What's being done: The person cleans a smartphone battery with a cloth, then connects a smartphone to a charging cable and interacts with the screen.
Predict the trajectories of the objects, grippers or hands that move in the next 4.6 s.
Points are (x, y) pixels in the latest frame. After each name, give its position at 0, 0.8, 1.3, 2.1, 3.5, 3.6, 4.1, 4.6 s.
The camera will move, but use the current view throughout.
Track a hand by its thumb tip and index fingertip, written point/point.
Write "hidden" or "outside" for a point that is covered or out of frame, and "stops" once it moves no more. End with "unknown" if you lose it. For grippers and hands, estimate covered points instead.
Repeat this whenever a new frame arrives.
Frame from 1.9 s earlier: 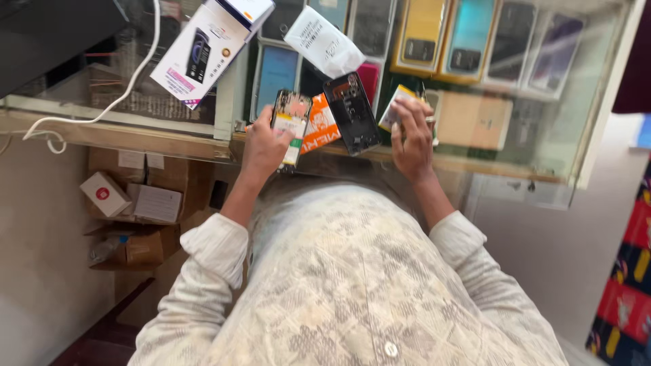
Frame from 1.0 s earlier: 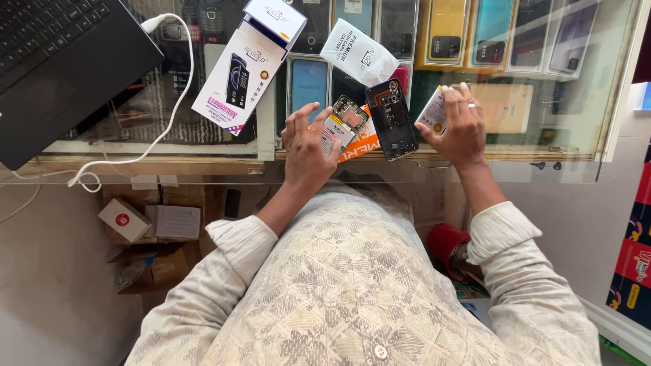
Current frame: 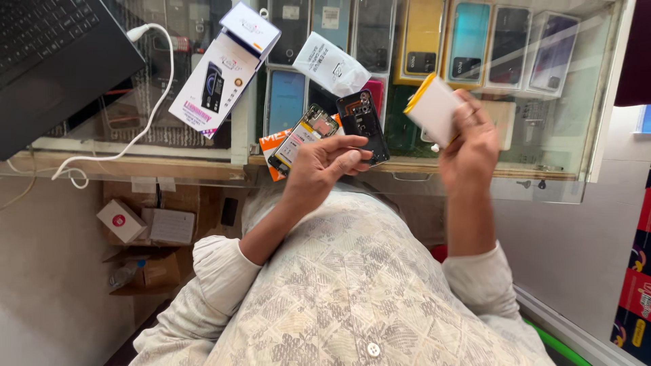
white phone battery with yellow edges: (436, 110) (367, 133) (330, 126) (303, 148) (343, 144) (342, 140) (328, 133) (312, 138)
left hand: (355, 152)/(364, 139) (352, 127)/(360, 126) (312, 119)/(321, 121) (284, 143)/(294, 142) (320, 132)/(334, 130) (319, 125)/(332, 124) (311, 124)/(320, 123) (295, 131)/(304, 129)
right hand: (465, 108)/(461, 96) (395, 140)/(388, 128) (355, 133)/(352, 122) (335, 151)/(325, 149) (393, 145)/(363, 147) (391, 143)/(362, 142) (350, 141)/(346, 140) (343, 143)/(336, 142)

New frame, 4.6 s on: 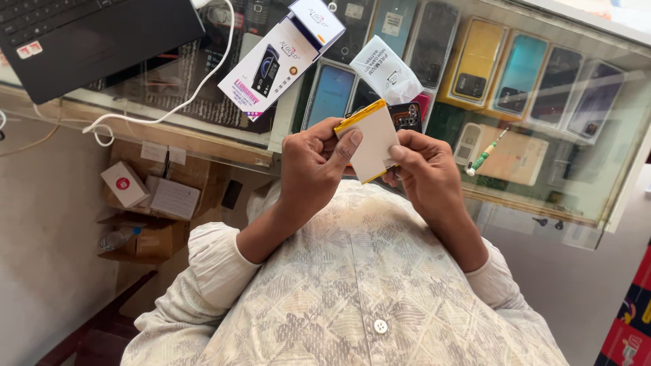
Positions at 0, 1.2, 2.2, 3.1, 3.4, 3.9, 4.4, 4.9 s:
white phone battery with yellow edges: (368, 141) (366, 161) (421, 158) (419, 140) (418, 141) (412, 141) (414, 146) (409, 142)
left hand: (358, 132)/(363, 131) (354, 156)/(359, 147) (412, 149)/(416, 143) (409, 131)/(412, 125) (409, 131)/(412, 127) (403, 134)/(404, 131) (403, 137)/(406, 131) (401, 133)/(403, 134)
right hand: (398, 152)/(389, 150) (389, 169)/(383, 169) (438, 182)/(430, 169) (442, 164)/(427, 148) (429, 164)/(421, 149) (440, 155)/(421, 144) (436, 167)/(420, 146) (435, 156)/(414, 150)

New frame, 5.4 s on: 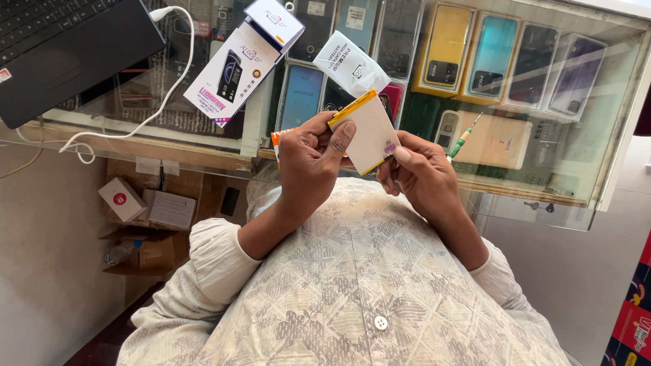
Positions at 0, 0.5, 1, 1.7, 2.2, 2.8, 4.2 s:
white phone battery with yellow edges: (364, 132) (364, 133) (361, 133) (364, 136) (366, 134) (361, 129) (360, 153)
left hand: (351, 125)/(356, 122) (350, 125)/(355, 120) (347, 123)/(353, 122) (350, 126)/(356, 122) (352, 128)/(357, 123) (347, 125)/(349, 118) (341, 153)/(345, 143)
right hand: (399, 152)/(378, 141) (391, 153)/(376, 146) (384, 153)/(372, 148) (390, 156)/(373, 147) (404, 146)/(378, 144) (391, 157)/(380, 144) (399, 173)/(395, 182)

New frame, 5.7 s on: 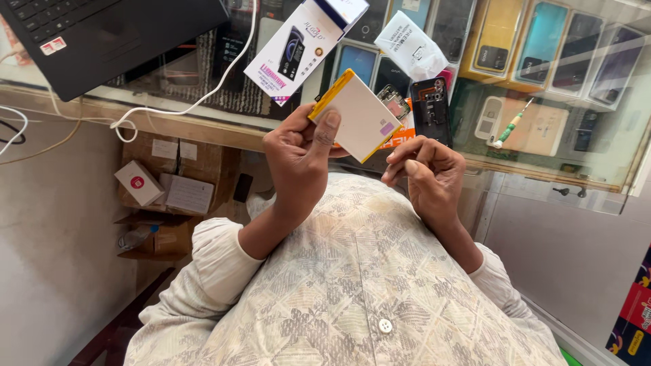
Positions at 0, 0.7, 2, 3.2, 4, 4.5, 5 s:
white phone battery with yellow edges: (355, 116) (349, 137) (375, 156) (333, 168) (409, 263) (420, 357) outside
left hand: (331, 113)/(338, 109) (331, 140)/(333, 128) (348, 143)/(364, 147) (318, 126)/(383, 153) (415, 239)/(441, 256) (435, 346)/(446, 350) outside
right hand: (411, 159)/(422, 172) (370, 179)/(372, 176) (406, 179)/(406, 184) (428, 219)/(428, 224) (444, 290)/(439, 285) (450, 344)/(451, 337) (448, 348)/(448, 342)

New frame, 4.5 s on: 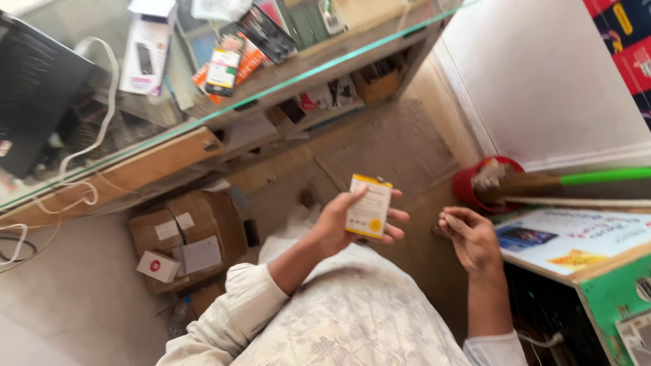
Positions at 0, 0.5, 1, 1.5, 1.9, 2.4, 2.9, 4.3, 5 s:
white phone battery with yellow edges: (368, 207) (372, 223) (319, 249) (347, 271) (393, 306) (428, 355) (414, 334) (420, 334) outside
left hand: (361, 182)/(396, 192) (370, 204)/(401, 209) (318, 237)/(345, 236) (352, 268)/(372, 262) (404, 311)/(419, 296) outside/(452, 347) (432, 349)/(436, 335) (429, 346)/(444, 340) outside
right hand: (451, 216)/(449, 209) (449, 218)/(446, 213) (409, 229)/(404, 227) (422, 265)/(421, 257) (445, 300)/(439, 295) (465, 350)/(466, 345) (447, 352)/(442, 352) (455, 363)/(452, 359) outside

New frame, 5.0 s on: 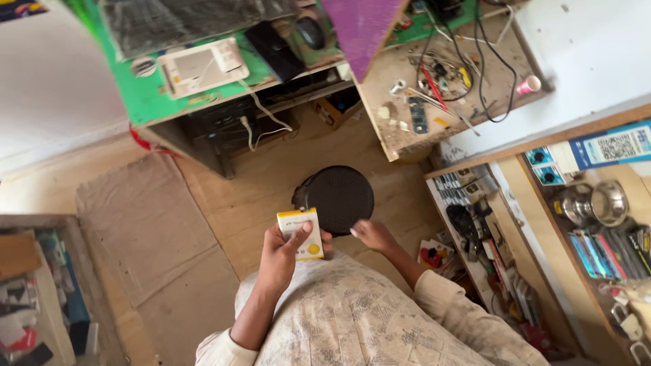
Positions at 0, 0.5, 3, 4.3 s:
white phone battery with yellow edges: (301, 234) (327, 215) (355, 179) (345, 188)
clear plastic bottle: hidden hidden (477, 91) (389, 181)
left hand: (309, 224)/(318, 224) (340, 205)/(342, 210) (360, 173)/(357, 172) (341, 176)/(347, 175)
right hand: (349, 237)/(353, 233) (364, 228)/(366, 210) (477, 54)/(502, 9) (388, 199)/(374, 172)

